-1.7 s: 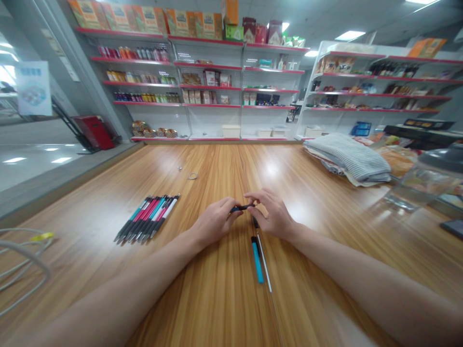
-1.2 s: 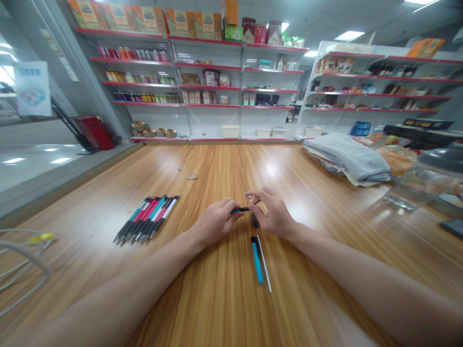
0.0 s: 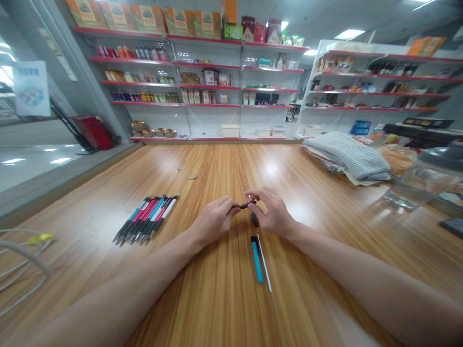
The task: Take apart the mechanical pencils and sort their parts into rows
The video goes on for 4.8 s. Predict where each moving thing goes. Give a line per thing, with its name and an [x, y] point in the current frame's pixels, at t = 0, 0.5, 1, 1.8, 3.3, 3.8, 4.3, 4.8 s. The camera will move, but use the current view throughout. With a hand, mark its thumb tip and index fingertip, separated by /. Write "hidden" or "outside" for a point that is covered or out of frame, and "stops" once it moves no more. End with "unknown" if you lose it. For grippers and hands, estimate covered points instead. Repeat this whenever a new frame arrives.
black pencil grip section: [247, 204] [249, 203] [252, 199] [260, 203] [260, 218] [260, 219] [261, 221] [266, 204]
left hand: [238, 210]/[240, 210] [238, 210]/[235, 212] [236, 209]/[230, 217] stops
right hand: [253, 206]/[247, 196] [256, 207]/[246, 200] [259, 198]/[251, 196] [264, 201]/[264, 202] [259, 210]/[270, 218] [260, 208]/[270, 216] [261, 211]/[274, 215] [266, 203]/[267, 206]

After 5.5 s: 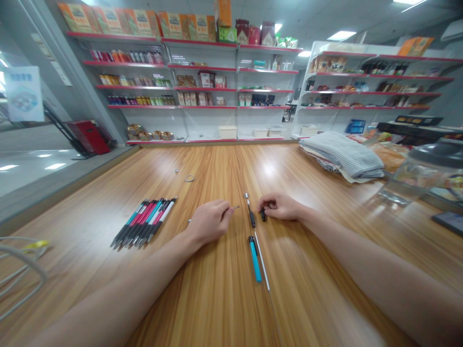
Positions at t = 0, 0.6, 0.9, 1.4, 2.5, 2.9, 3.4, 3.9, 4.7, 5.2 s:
right hand: [268, 214]/[260, 213] [264, 219]/[256, 216] [262, 218]/[255, 214] [263, 215]/[251, 204] [263, 217]/[248, 202] [263, 216]/[249, 202] [262, 217]/[249, 202] [262, 216]/[249, 200] [261, 214]/[249, 201] [250, 220]/[244, 213]

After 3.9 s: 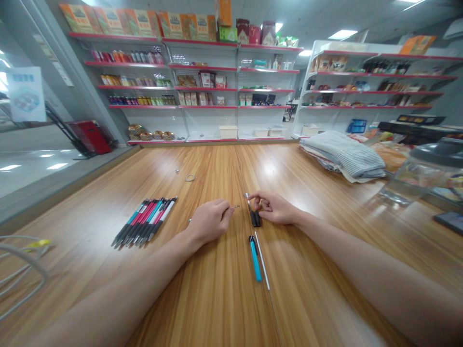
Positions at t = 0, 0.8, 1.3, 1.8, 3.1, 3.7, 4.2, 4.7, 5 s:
small metal spring: hidden hidden [244, 209] [249, 201] [252, 204] stops
right hand: [262, 215]/[249, 200] [261, 214]/[250, 200] [250, 220]/[245, 212] [254, 201]/[253, 203] [259, 203]/[253, 202] [259, 205]/[254, 208] [263, 204]/[258, 207] [262, 205]/[255, 208] [262, 206]/[254, 208]

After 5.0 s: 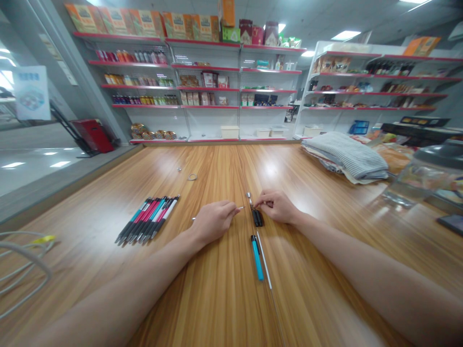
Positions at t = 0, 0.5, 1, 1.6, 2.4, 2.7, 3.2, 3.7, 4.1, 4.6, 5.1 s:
thin white refill tube: [240, 208] [240, 208] [239, 209] [238, 208] [247, 205] [253, 199] [272, 249] [266, 251] [268, 256] [267, 259] [267, 260]
right hand: [263, 206]/[255, 208] [263, 206]/[256, 209] [263, 206]/[255, 209] [262, 204]/[256, 207] [256, 202]/[258, 204] [266, 192]/[270, 195] [273, 226]/[278, 227] [265, 233]/[279, 232] [268, 239]/[283, 237] [264, 241]/[282, 239] [263, 243]/[282, 239]

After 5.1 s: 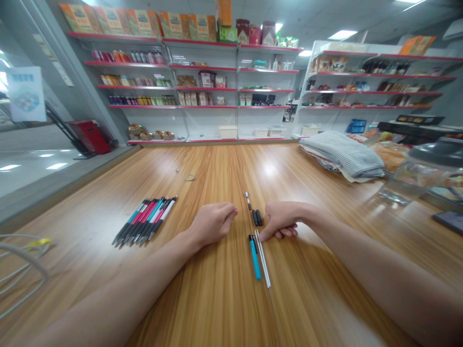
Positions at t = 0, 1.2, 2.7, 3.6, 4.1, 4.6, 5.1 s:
left hand: [235, 213]/[234, 217] [235, 215]/[234, 218] [242, 223]/[249, 220] [243, 223]/[249, 219] [242, 223]/[249, 218] [223, 194]/[230, 195] [231, 195]/[233, 202]
right hand: [261, 242]/[280, 238] [258, 219]/[271, 227] [257, 219]/[263, 225] [256, 217]/[264, 219] [255, 217]/[265, 219] [256, 208]/[266, 211] [258, 197]/[264, 204]

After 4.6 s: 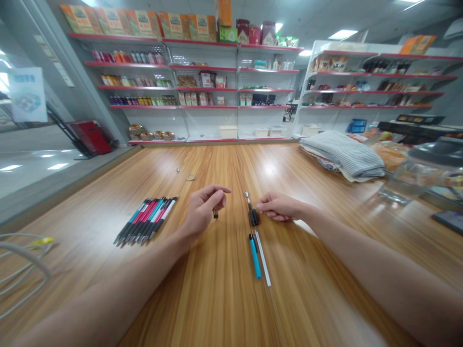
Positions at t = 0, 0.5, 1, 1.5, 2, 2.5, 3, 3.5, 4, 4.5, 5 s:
turquoise pencil barrel with black clip: [216, 214] [221, 216] [237, 199] [248, 198] [269, 186] hidden hidden hidden hidden hidden hidden
left hand: [223, 193]/[230, 195] [231, 195]/[233, 201] [230, 199]/[230, 196] [238, 208]/[238, 206] [233, 210]/[234, 198] [237, 207]/[238, 196] [243, 215]/[245, 201] [238, 209]/[240, 203] [238, 213]/[244, 208] [237, 215]/[247, 208] [235, 216]/[248, 208]
right hand: [256, 208]/[267, 211] [259, 197]/[264, 204] [250, 208]/[245, 196] [258, 187]/[257, 193] [279, 177]/[278, 183] [260, 196]/[251, 194] [245, 214]/[240, 213] [261, 196]/[259, 199] [257, 199]/[255, 200] [261, 197]/[254, 195] [261, 199]/[254, 203]

